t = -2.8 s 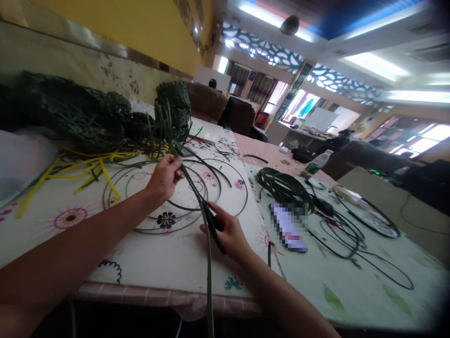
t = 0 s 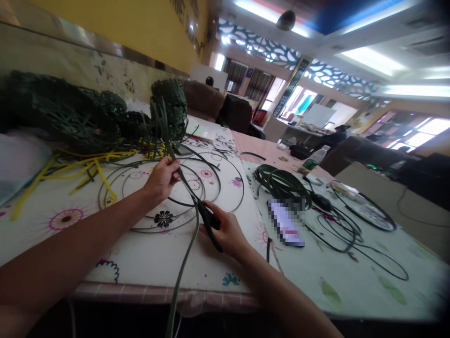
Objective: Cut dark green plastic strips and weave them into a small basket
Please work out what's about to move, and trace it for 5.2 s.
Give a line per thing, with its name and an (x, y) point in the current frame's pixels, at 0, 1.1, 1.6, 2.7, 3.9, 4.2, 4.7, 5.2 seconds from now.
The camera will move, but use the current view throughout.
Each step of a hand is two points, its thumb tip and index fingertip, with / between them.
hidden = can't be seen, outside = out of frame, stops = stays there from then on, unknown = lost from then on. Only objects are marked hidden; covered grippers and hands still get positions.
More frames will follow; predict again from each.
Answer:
right hand: (199, 226)/(202, 204) (199, 226)/(200, 204) (199, 225)/(202, 202) (196, 227)/(197, 211) (197, 226)/(197, 213) (196, 229)/(197, 214) (198, 228)/(197, 220) (197, 228)/(199, 214)

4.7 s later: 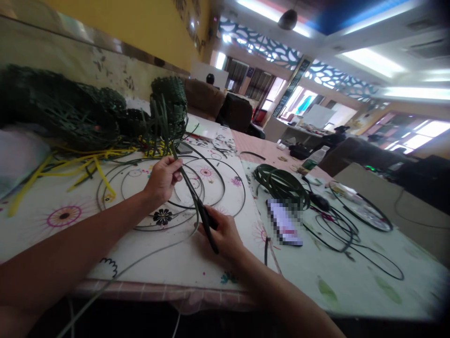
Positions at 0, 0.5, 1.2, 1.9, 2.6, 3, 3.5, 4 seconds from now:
black scissors: (204, 218) (203, 216) (203, 215) (203, 214) (203, 214) (202, 215) (202, 216) (212, 206)
left hand: (182, 161)/(174, 163) (183, 161)/(175, 165) (186, 163)/(176, 168) (185, 163)/(175, 166) (186, 163)/(175, 168) (177, 155)/(168, 159) (180, 158)/(170, 162) (174, 155)/(168, 159)
right hand: (197, 226)/(196, 219) (196, 227)/(198, 213) (197, 226)/(198, 215) (197, 225)/(198, 217) (198, 225)/(199, 217) (198, 226)/(199, 218) (196, 226)/(198, 220) (205, 226)/(206, 201)

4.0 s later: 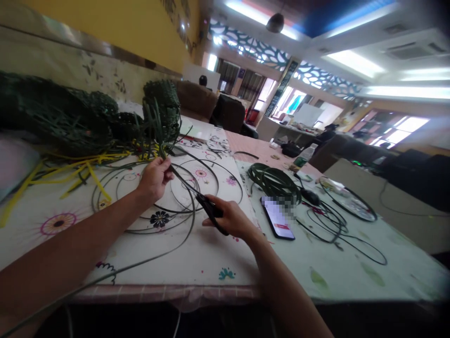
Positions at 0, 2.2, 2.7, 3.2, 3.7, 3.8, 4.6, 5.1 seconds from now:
black scissors: (207, 206) (234, 193) (229, 189) (234, 192) (236, 193) (235, 192) (279, 223) (208, 174)
long dark green plastic strip: (175, 172) (157, 141) (164, 183) (165, 184) (165, 184) (164, 185) (163, 182) (166, 181)
left hand: (168, 158)/(163, 162) (153, 146)/(152, 151) (172, 165)/(167, 169) (172, 165)/(167, 172) (169, 164)/(167, 172) (170, 164)/(168, 172) (167, 163)/(164, 170) (168, 163)/(166, 167)
right hand: (201, 226)/(202, 201) (265, 126)/(261, 125) (231, 197)/(233, 191) (243, 196)/(242, 192) (244, 203)/(243, 190) (242, 203)/(241, 189) (287, 228)/(281, 220) (210, 192)/(212, 184)

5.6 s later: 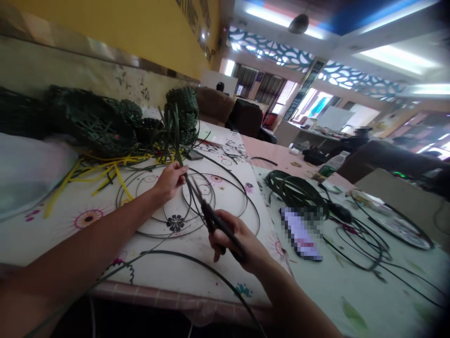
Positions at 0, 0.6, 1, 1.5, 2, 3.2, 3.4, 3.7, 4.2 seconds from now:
black scissors: (210, 216) (216, 232) (215, 227) (217, 224) (214, 224) stops
long dark green plastic strip: (187, 181) (182, 176) (189, 179) (196, 183) stops
left hand: (190, 167)/(179, 170) (182, 159)/(170, 164) (189, 165)/(177, 170) (197, 170)/(186, 176) (194, 166)/(186, 171) (196, 171)/(189, 176) stops
right hand: (211, 235)/(208, 224) (207, 244)/(207, 230) (205, 238)/(206, 226) (207, 236)/(209, 221) (209, 237)/(206, 224) (209, 234)/(207, 223) (208, 233)/(207, 226) (206, 234)/(209, 233) (207, 237)/(207, 224)

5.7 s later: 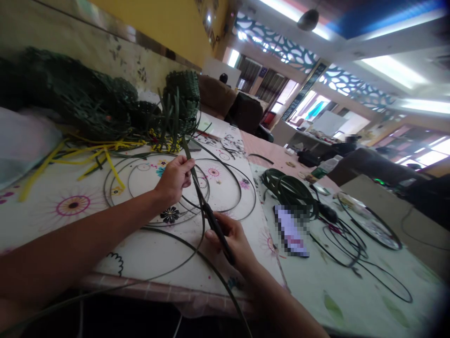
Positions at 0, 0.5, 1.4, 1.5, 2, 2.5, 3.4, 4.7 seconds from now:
black scissors: (213, 223) (211, 225) (211, 229) (214, 227) (215, 227) (214, 225) (214, 229) (215, 232)
right hand: (202, 233)/(202, 218) (202, 232)/(203, 232) (200, 235)/(202, 228) (202, 233)/(204, 224) (202, 232)/(203, 227) (202, 232)/(202, 222) (202, 232)/(203, 227) (201, 237)/(203, 221)

